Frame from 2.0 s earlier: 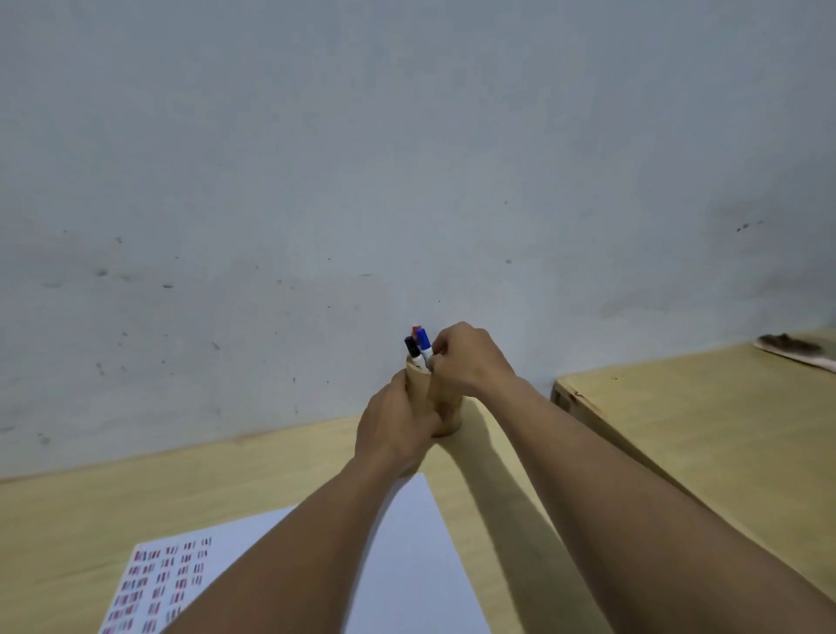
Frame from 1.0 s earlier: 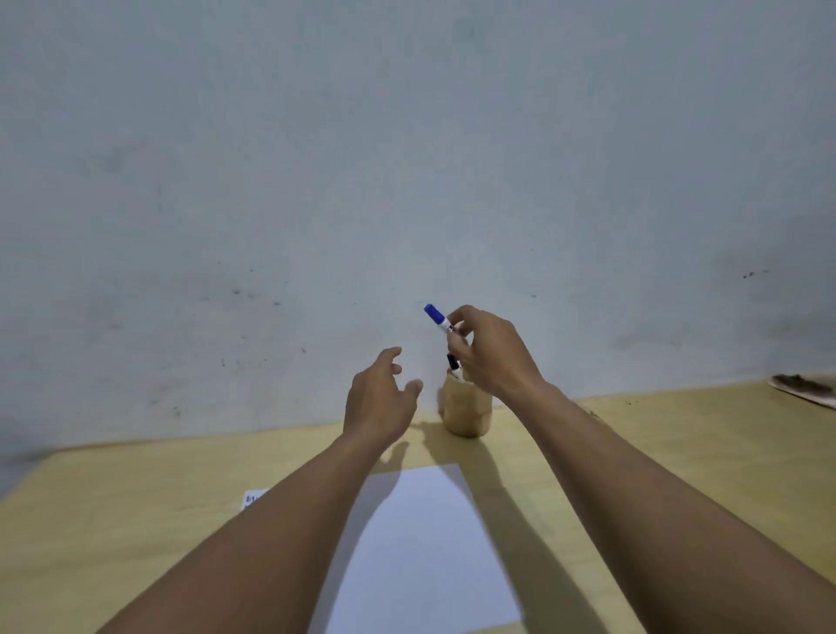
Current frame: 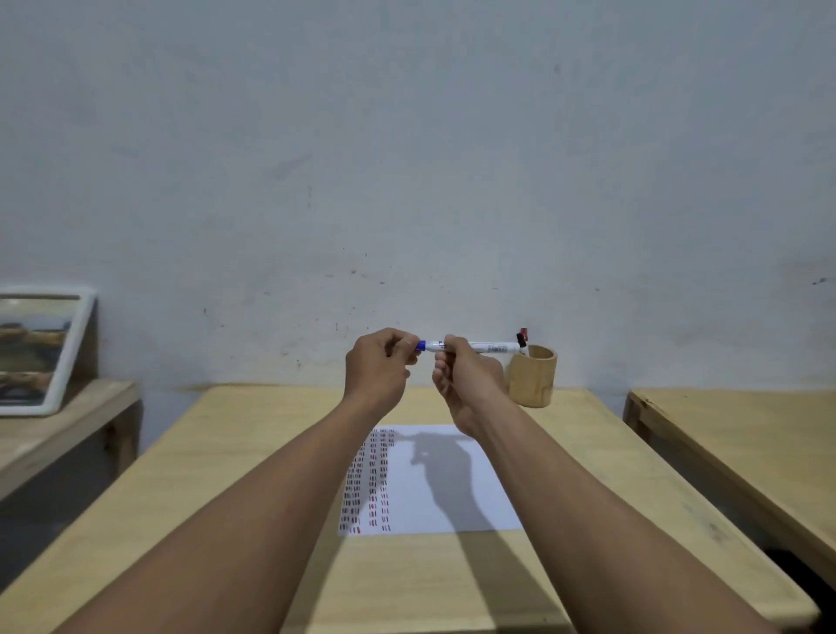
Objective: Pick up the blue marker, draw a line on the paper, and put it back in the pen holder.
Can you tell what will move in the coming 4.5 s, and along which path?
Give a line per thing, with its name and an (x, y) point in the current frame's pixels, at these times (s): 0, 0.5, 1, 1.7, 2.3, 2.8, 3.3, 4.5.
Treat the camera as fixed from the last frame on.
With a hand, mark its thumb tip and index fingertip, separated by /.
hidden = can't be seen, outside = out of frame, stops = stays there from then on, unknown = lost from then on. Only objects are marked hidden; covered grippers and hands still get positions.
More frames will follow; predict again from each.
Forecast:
blue marker: (470, 346) (443, 374) (428, 393) (423, 418) (423, 417) (435, 406) (431, 398) (438, 368)
blue marker cap: (419, 345) (351, 407) (341, 422) (338, 426) (338, 426) (338, 426) (354, 416) (425, 363)
left hand: (408, 337)/(418, 345) (348, 400)/(354, 408) (336, 424)/(341, 415) (339, 449)/(328, 431) (339, 450)/(328, 432) (337, 422)/(325, 403) (344, 411)/(352, 412) (415, 354)/(420, 349)
right hand: (445, 342)/(437, 351) (415, 383)/(412, 391) (403, 404)/(400, 415) (403, 432)/(412, 448) (403, 432)/(411, 450) (408, 413)/(411, 425) (413, 400)/(405, 410) (448, 366)/(456, 362)

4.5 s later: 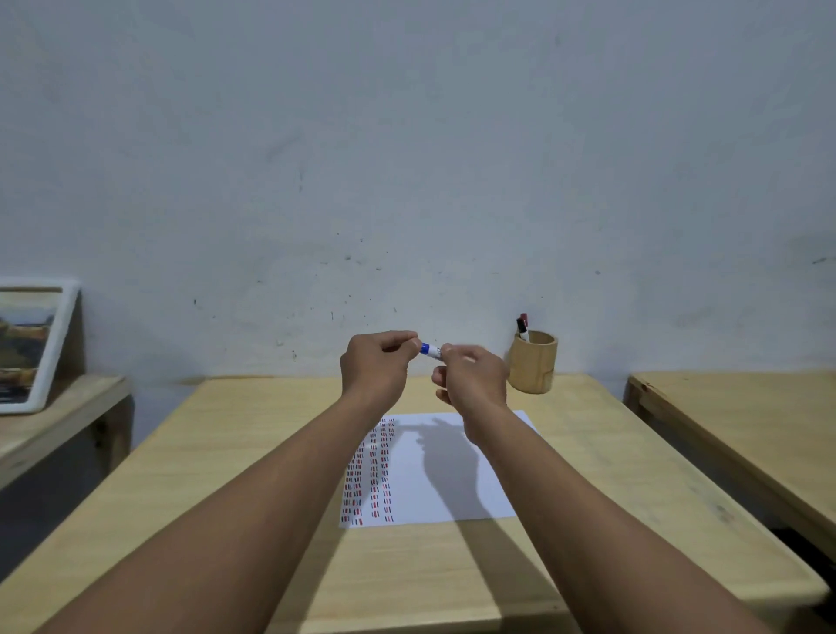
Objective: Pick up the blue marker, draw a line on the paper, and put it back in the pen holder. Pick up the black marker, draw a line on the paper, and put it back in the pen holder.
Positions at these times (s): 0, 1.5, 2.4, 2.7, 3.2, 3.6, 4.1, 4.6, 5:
blue marker: (438, 353) (544, 325) (531, 329) stops
black marker: (524, 333) (524, 333) (523, 330) (528, 322) (498, 304) (469, 317) (463, 309) (434, 324) (413, 364)
blue marker cap: (425, 348) (547, 307) (530, 318) stops
black marker cap: (521, 325) (521, 325) (522, 322) (530, 299) (485, 293) (449, 312) (417, 308) (364, 341) (346, 374)
left hand: (414, 339)/(419, 334) (545, 368)/(528, 353) (519, 377)/(521, 353) (514, 377)/(509, 346) (460, 311)/(468, 286) (443, 315)/(446, 311) (413, 312)/(415, 311) (364, 334)/(368, 337) (331, 413)/(337, 405)
right hand: (448, 351)/(456, 347) (544, 319)/(546, 330) (529, 335)/(535, 345) (532, 310)/(535, 314) (508, 305)/(497, 308) (471, 318)/(460, 319) (444, 297)/(432, 320) (409, 332)/(405, 334) (392, 376)/(384, 385)

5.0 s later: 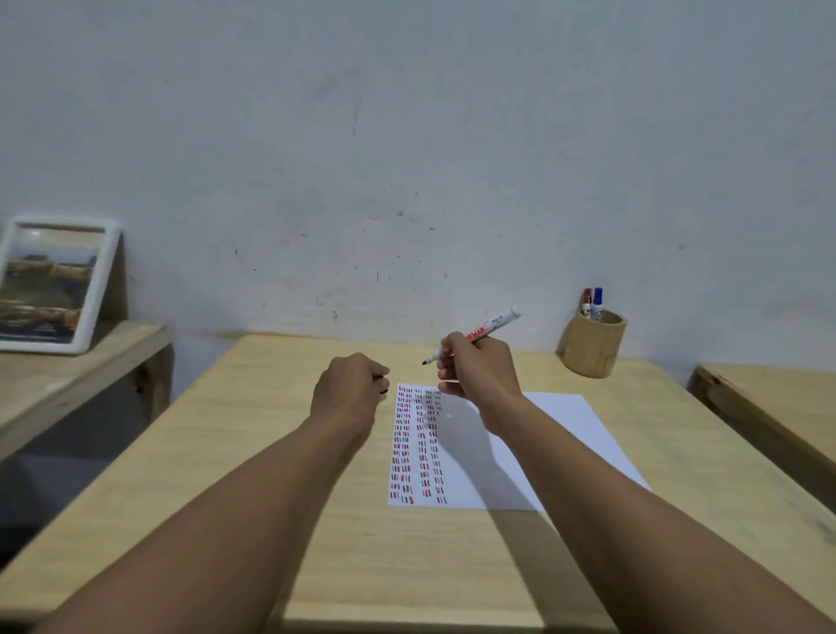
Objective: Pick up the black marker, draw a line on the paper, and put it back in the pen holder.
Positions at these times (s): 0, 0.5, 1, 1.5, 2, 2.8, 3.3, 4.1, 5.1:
black marker: (473, 335) (489, 351) (478, 382) (480, 383) (501, 365) (523, 325) (549, 307) (589, 300) (620, 291)
black marker cap: (412, 339) (381, 391) (381, 391) (381, 391) (386, 389) (478, 327) (507, 300) (581, 277) (626, 268)
left hand: (377, 380)/(383, 371) (380, 383)/(364, 361) (382, 417)/(368, 391) (384, 418)/(369, 394) (388, 386)/(383, 369) (457, 319)/(461, 323) (486, 297)/(490, 300) (561, 256)/(573, 272) (608, 349)/(581, 328)
right hand: (449, 346)/(441, 354) (459, 367)/(463, 380) (454, 394)/(461, 414) (456, 396)/(462, 415) (470, 369)/(468, 379) (494, 318)/(491, 328) (516, 297)/(514, 306) (584, 300)/(577, 306) (616, 292)/(620, 299)

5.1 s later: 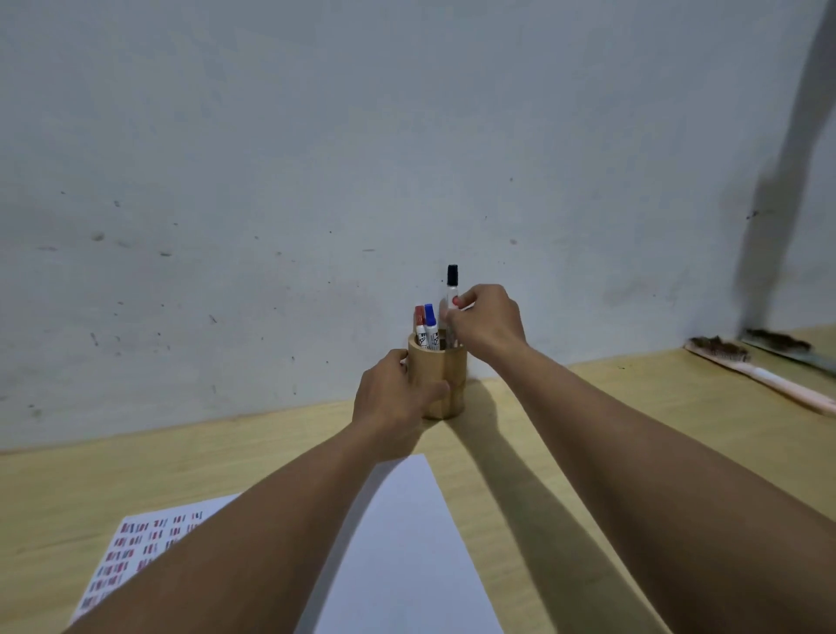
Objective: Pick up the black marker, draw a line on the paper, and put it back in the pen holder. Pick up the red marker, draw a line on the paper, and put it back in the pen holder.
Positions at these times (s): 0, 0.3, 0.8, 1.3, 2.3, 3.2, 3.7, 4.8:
black marker: (452, 305) (444, 328) stops
red marker: (421, 333) (421, 333) (421, 330) (419, 327) (332, 334) (227, 403) (220, 457) (242, 495)
black marker cap: (452, 275) (442, 309) stops
red marker cap: (419, 315) (419, 315) (421, 314) (416, 309) (296, 335) (91, 437) hidden (54, 550)
left hand: (446, 383)/(417, 357) (447, 385)/(421, 359) (419, 397)/(421, 366) (413, 396)/(418, 365) (267, 332)/(286, 335) (78, 434)/(83, 438) (45, 536)/(76, 530) (19, 622)/(33, 562)
right hand: (448, 306)/(455, 314) (452, 318)/(466, 315) (435, 326)/(439, 341) (424, 316)/(432, 336) (312, 338)/(332, 331) (169, 424)/(154, 432) (156, 494)/(175, 497) (193, 536)/(215, 560)

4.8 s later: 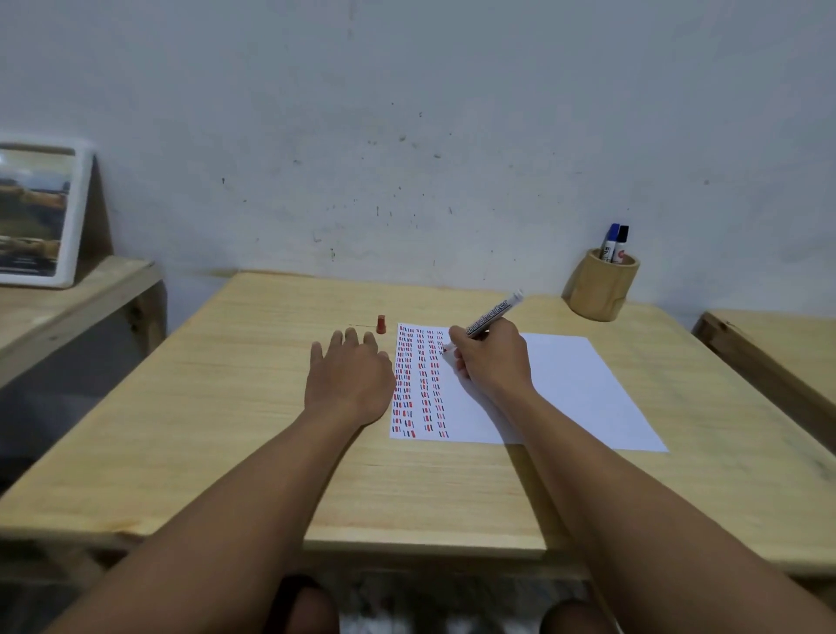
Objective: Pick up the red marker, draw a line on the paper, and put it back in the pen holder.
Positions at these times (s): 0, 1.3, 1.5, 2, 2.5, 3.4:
red marker: (483, 322) (511, 296) (526, 280) (549, 260) (552, 250) (665, 214)
red marker cap: (381, 324) (417, 297) (442, 277) (487, 255) (523, 235) (696, 179)
left hand: (376, 351)/(364, 330) (409, 283)/(418, 292) (438, 265)/(441, 271) (483, 245)/(486, 254) (521, 216)/(526, 222) (611, 269)/(584, 245)
right hand: (459, 335)/(464, 354) (487, 292)/(480, 301) (499, 275)/(492, 283) (518, 246)/(512, 259) (552, 238)/(577, 241) (666, 210)/(667, 208)

